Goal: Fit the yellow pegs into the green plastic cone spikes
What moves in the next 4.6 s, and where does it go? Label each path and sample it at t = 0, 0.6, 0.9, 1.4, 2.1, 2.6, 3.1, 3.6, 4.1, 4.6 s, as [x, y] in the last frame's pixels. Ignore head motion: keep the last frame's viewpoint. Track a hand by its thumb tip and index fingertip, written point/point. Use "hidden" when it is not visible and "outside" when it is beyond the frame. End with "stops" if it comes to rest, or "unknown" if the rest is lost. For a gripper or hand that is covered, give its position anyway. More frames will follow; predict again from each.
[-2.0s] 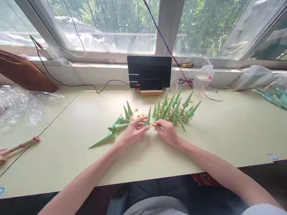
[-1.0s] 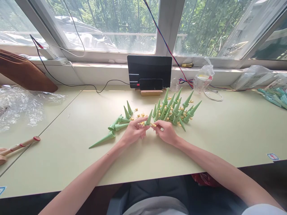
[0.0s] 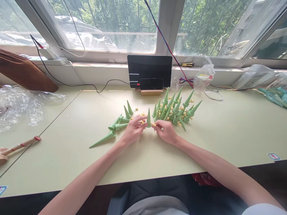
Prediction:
green plastic cone spike: [149, 119] [148, 121] [147, 121] [147, 124] [149, 129] [150, 128] [150, 126] [149, 127] [148, 129] [148, 130]
left hand: [149, 124]/[150, 119] [149, 123]/[148, 122] [148, 120]/[148, 123] [147, 120]/[145, 130] [150, 125]/[147, 130] [150, 126]/[146, 130] [150, 126]/[148, 130] [150, 123]/[150, 120] [150, 122]/[149, 122] [151, 124]/[151, 120]

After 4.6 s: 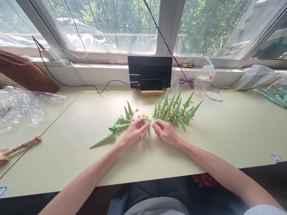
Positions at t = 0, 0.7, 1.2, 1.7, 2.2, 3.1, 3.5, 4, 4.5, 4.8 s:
green plastic cone spike: [148, 130] [146, 128] [145, 130] [146, 131] [147, 131] [147, 130] [149, 124] [149, 124] [148, 126] [148, 126]
left hand: [151, 124]/[151, 121] [148, 121]/[148, 124] [149, 121]/[149, 123] [150, 124]/[148, 123] [151, 127]/[150, 124] [152, 126]/[151, 122] [146, 118]/[145, 125] [147, 118]/[147, 124] [148, 120]/[148, 125] [148, 121]/[148, 125]
right hand: [153, 125]/[155, 129] [154, 127]/[150, 125] [152, 129]/[151, 130] [152, 130]/[152, 133] [152, 129]/[155, 133] [152, 127]/[156, 131] [155, 125]/[156, 129] [156, 127]/[153, 129] [154, 129]/[152, 131] [154, 129]/[152, 132]

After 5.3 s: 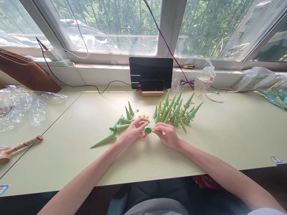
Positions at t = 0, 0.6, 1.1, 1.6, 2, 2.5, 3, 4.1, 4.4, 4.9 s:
green plastic cone spike: [148, 129] [148, 129] [149, 130] [150, 129] [148, 129] [148, 127] [149, 125] [152, 123] [152, 123] [153, 125]
left hand: [148, 123]/[150, 123] [149, 124]/[149, 121] [150, 127]/[151, 121] [151, 129]/[151, 120] [148, 120]/[147, 120] [143, 121]/[146, 122] [148, 120]/[149, 122] [152, 130]/[155, 125] [152, 130]/[153, 125] [151, 129]/[156, 124]
right hand: [154, 131]/[153, 133] [153, 131]/[154, 134] [154, 131]/[156, 135] [154, 131]/[159, 135] [152, 131]/[156, 135] [151, 129]/[156, 134] [152, 127]/[156, 132] [155, 125]/[157, 130] stops

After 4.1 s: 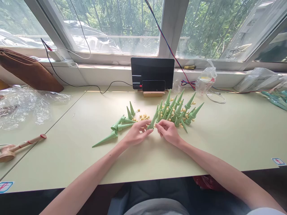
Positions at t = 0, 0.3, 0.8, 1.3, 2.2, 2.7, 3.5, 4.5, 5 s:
left hand: [153, 130]/[156, 125] [153, 130]/[154, 125] [152, 129]/[157, 124] [152, 128]/[154, 123] [154, 130]/[154, 125] [154, 130]/[153, 126] [155, 129]/[150, 133] [155, 129]/[154, 123] [154, 130]/[154, 124]

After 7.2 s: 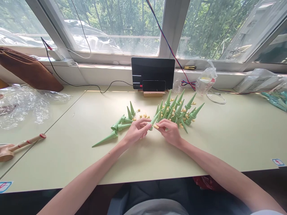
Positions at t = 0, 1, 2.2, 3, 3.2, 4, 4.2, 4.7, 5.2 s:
green plastic cone spike: [154, 121] [154, 120] [152, 120] [152, 122] [153, 122] [153, 124] [151, 127] stops
left hand: [153, 125]/[153, 122] [154, 128]/[155, 122] [154, 127]/[154, 123] [153, 128]/[153, 123] [153, 128]/[153, 123] [152, 126]/[151, 117] [149, 120]/[147, 120] [153, 125]/[150, 126] [152, 126]/[149, 127]

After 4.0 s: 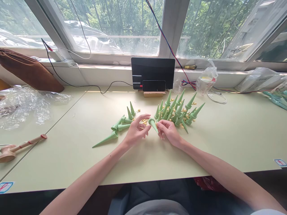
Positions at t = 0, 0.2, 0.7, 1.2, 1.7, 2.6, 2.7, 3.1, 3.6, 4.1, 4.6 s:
green plastic cone spike: [153, 124] [152, 127] [152, 129] [152, 129] [152, 128] [151, 128] [151, 128] [151, 129] stops
left hand: [153, 126]/[152, 117] [150, 120]/[147, 120] [153, 125]/[150, 126] [152, 127]/[149, 127] [152, 128]/[150, 129] [154, 125]/[154, 120] [153, 125]/[153, 119] [153, 126]/[153, 120] [152, 126]/[150, 123] [153, 126]/[149, 124] [152, 125]/[150, 122]
right hand: [157, 123]/[159, 130] [157, 125]/[157, 129] [157, 125]/[157, 128] [157, 126]/[158, 131] [157, 125]/[160, 133] [157, 123]/[160, 132] [157, 123]/[159, 132] [155, 127]/[158, 132] stops

